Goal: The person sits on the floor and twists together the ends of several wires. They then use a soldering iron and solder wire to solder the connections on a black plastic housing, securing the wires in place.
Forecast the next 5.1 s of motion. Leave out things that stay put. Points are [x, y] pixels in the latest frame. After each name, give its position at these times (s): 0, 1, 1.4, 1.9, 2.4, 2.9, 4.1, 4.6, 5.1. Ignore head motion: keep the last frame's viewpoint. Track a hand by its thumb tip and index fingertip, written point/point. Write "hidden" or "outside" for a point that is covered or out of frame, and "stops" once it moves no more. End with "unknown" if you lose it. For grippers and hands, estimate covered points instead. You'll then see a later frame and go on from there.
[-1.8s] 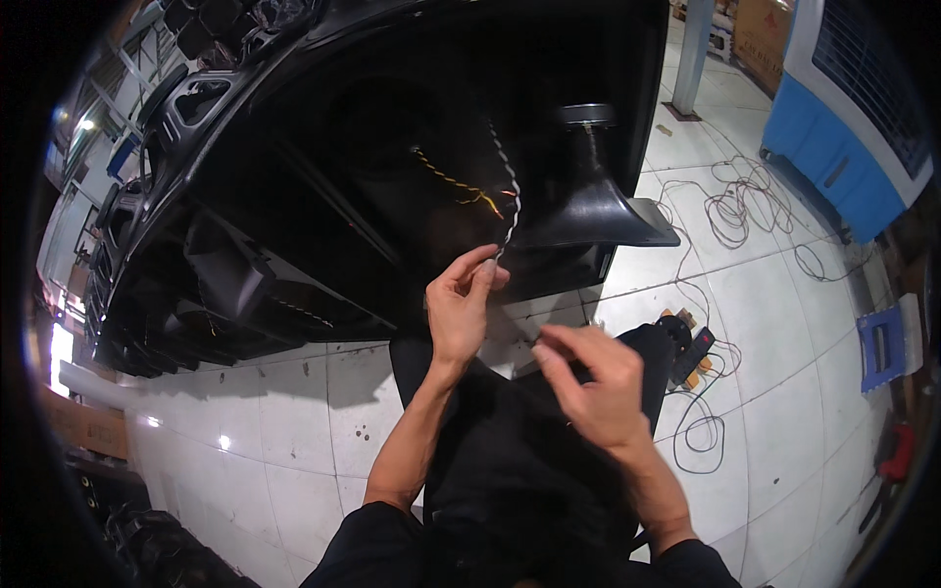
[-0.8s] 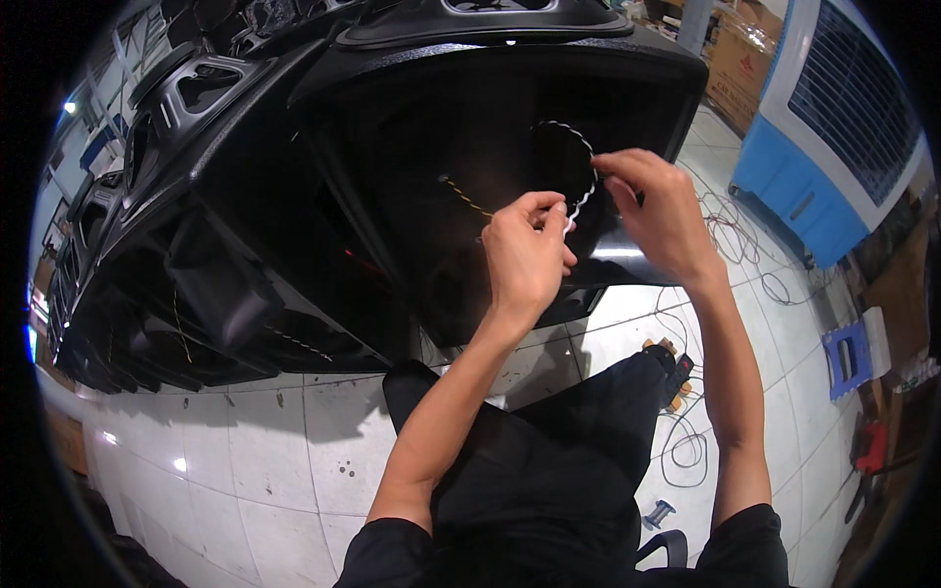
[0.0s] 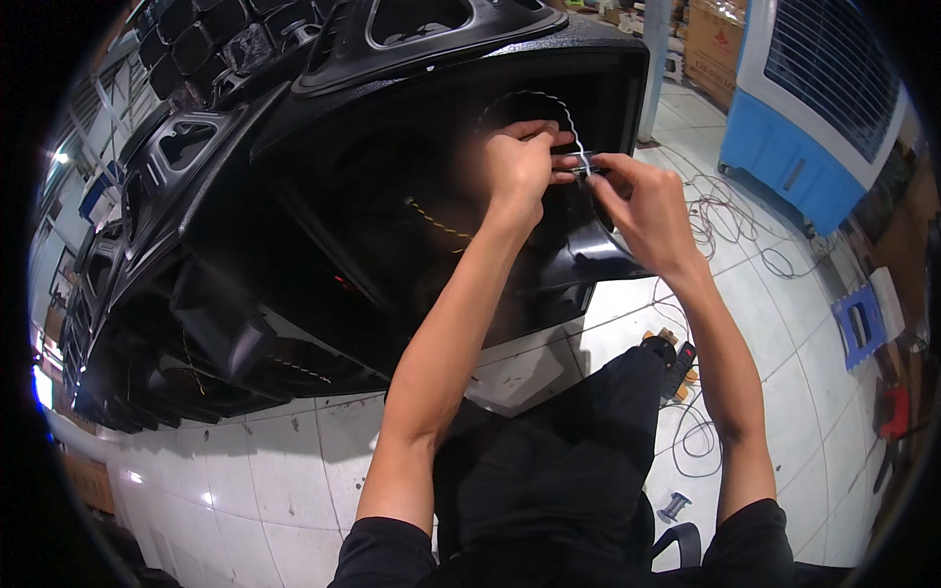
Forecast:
white twisted wire: [565, 112] [559, 106] [545, 113] stops
thin black wire: [566, 118] [556, 129] [556, 134] [554, 131] [561, 117] [578, 114] [584, 121] [569, 120] [552, 122]
black plastic horn tweeter: [588, 235] [588, 235] [588, 235] [588, 235] [580, 240] [588, 223] [581, 236] [574, 240] [580, 255]
left hand: [550, 130]/[552, 129] [545, 110]/[555, 117] [552, 109]/[550, 116] [568, 153]/[552, 136] [549, 296]/[555, 260] [558, 275]/[574, 239] [555, 288]/[568, 245] [557, 299]/[561, 251] [574, 207]/[591, 184]
right hand: [594, 182]/[596, 163] [588, 157]/[593, 143] [589, 162]/[587, 159] [582, 188]/[576, 190] [607, 164]/[597, 163] [630, 151]/[618, 150] [631, 165]/[621, 161] [612, 173]/[603, 173] [586, 205]/[577, 202]

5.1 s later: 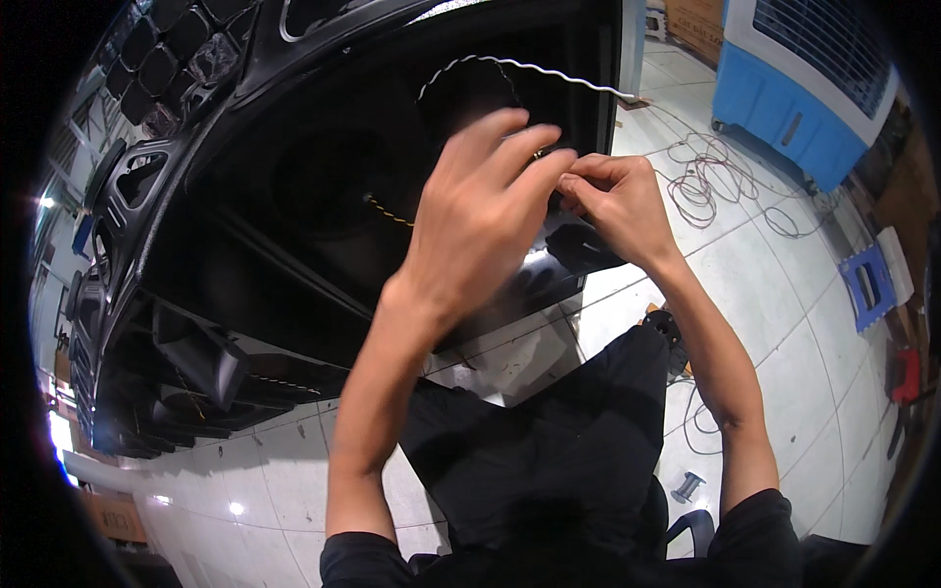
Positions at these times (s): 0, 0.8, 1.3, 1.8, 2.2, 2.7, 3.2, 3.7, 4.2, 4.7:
black plastic horn tweeter: [556, 243] [545, 230] [543, 230] [541, 231] [539, 231] [531, 235] stops
left hand: [543, 186]/[561, 156] [507, 154]/[514, 147] [511, 157]/[513, 146] [519, 160]/[522, 148] [520, 158]/[524, 151] [523, 158]/[518, 156] [522, 152]/[522, 143] stops
right hand: [562, 180]/[552, 177] [547, 172]/[533, 174] [550, 164]/[537, 168] [553, 159]/[549, 166] [549, 159]/[551, 159] [540, 165]/[547, 161] [553, 185]/[555, 172] [547, 163]/[549, 167] [551, 174]/[557, 178] [551, 174]/[554, 167]

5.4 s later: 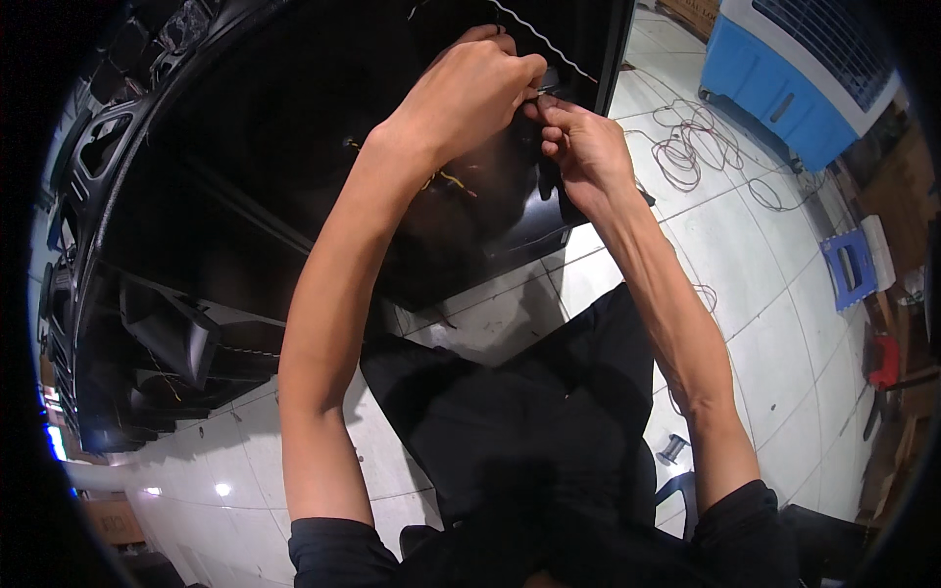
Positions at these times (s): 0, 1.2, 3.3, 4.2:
left hand: [512, 89]/[522, 83] [530, 108]/[529, 106] [438, 297]/[429, 252] [457, 396]/[453, 387]
right hand: [542, 107]/[533, 100] [635, 164]/[631, 143] [643, 317]/[646, 307] [673, 325]/[662, 336]

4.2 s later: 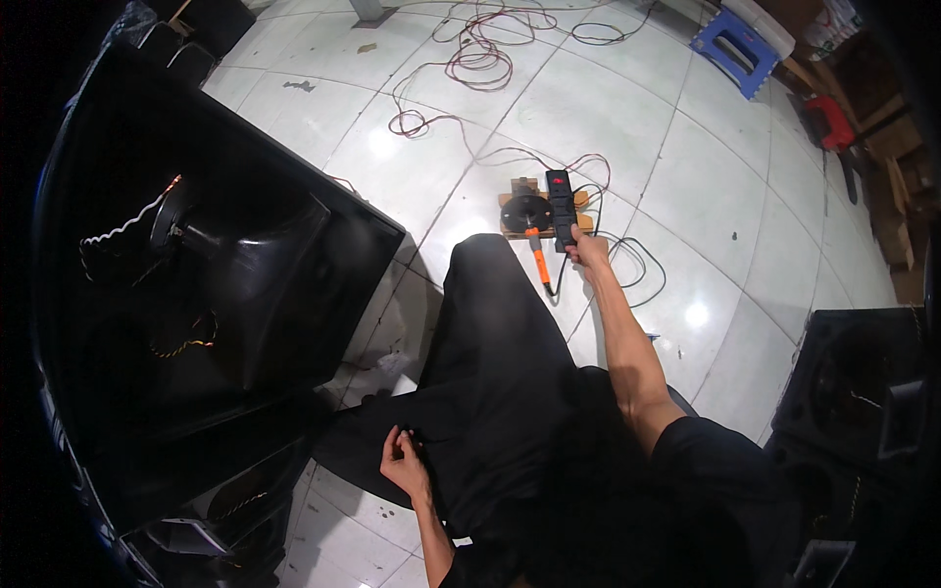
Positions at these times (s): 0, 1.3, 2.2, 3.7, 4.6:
blue solder wire spool: hidden [629, 299] [429, 421] [413, 439] [439, 436]
left hand: [404, 432]/[398, 425] [448, 423]/[446, 410] [433, 438]/[403, 422] [416, 450]/[395, 421] [451, 452]/[428, 437]
right hand: [572, 224]/[569, 241] [611, 345]/[627, 277] [427, 457]/[417, 438] [436, 397]/[434, 391] [440, 380]/[441, 391]

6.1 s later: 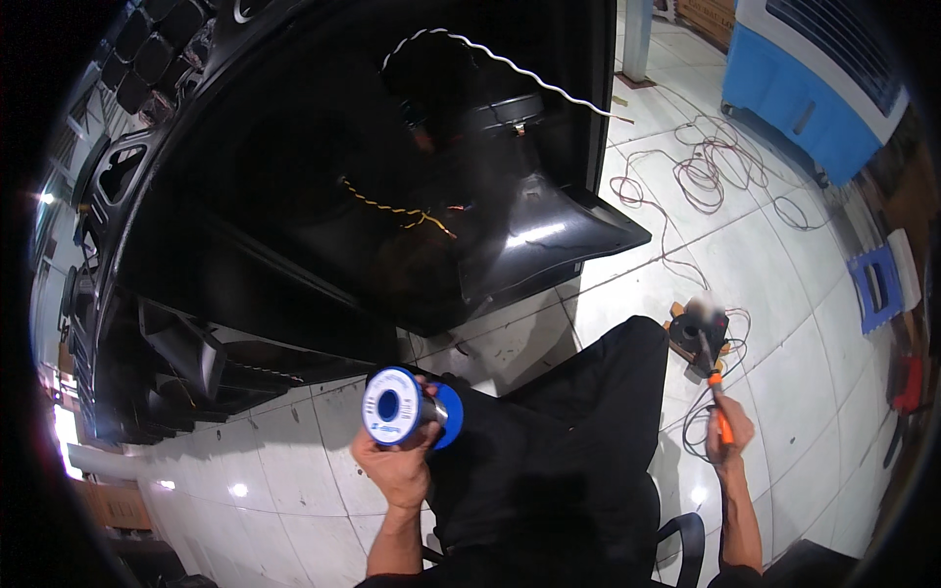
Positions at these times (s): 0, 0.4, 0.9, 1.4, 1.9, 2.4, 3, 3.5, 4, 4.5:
blue solder wire spool: [409, 409] [401, 319] [412, 321] [424, 279] [433, 254] [442, 253] [443, 254] [445, 253] stops
orange and gray soldering iron: [718, 391] [736, 272] [699, 258] [667, 213] [643, 192] [638, 190] stops
left hand: [443, 423]/[408, 386] [433, 338]/[396, 308] [445, 333]/[414, 305] [453, 297]/[429, 264] [466, 274]/[440, 245] [474, 273]/[447, 243] [474, 276]/[447, 245] [477, 274]/[450, 246] stops
right hand: [714, 410]/[722, 389] [775, 296]/[759, 277] [741, 275]/[715, 254] [698, 248]/[684, 206] [675, 227]/[662, 185] [670, 224]/[657, 184] [666, 223]/[655, 184] [663, 226]/[654, 187] [663, 227]/[656, 188] [657, 229]/[658, 190]

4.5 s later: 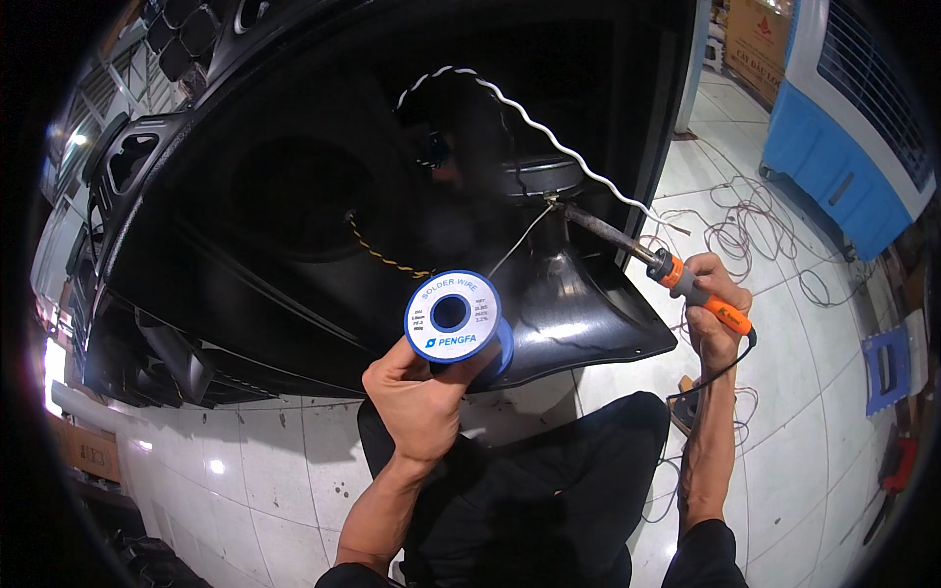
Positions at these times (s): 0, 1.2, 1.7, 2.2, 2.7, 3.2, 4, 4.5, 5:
blue solder wire spool: [457, 322] [458, 328] [462, 325] [450, 347] [449, 346] [449, 344] [443, 352] [397, 406] [385, 450]
orange and gray soldering iron: [666, 269] [664, 269] [665, 269] [663, 269] [659, 271] [655, 271] [659, 277] [760, 326] [763, 445]
left hand: [487, 349]/[463, 315] [488, 355]/[464, 321] [494, 351]/[467, 317] [478, 371]/[453, 336] [477, 368]/[452, 337] [477, 368]/[453, 338] [474, 376]/[447, 349] [432, 428]/[393, 379] [388, 454]/[384, 439]
right hand: [683, 319]/[693, 280] [682, 319]/[690, 281] [682, 320]/[691, 281] [679, 320]/[690, 283] [673, 320]/[684, 284] [668, 320]/[679, 284] [676, 325]/[687, 289] [774, 369]/[772, 333] [767, 455]/[767, 442]

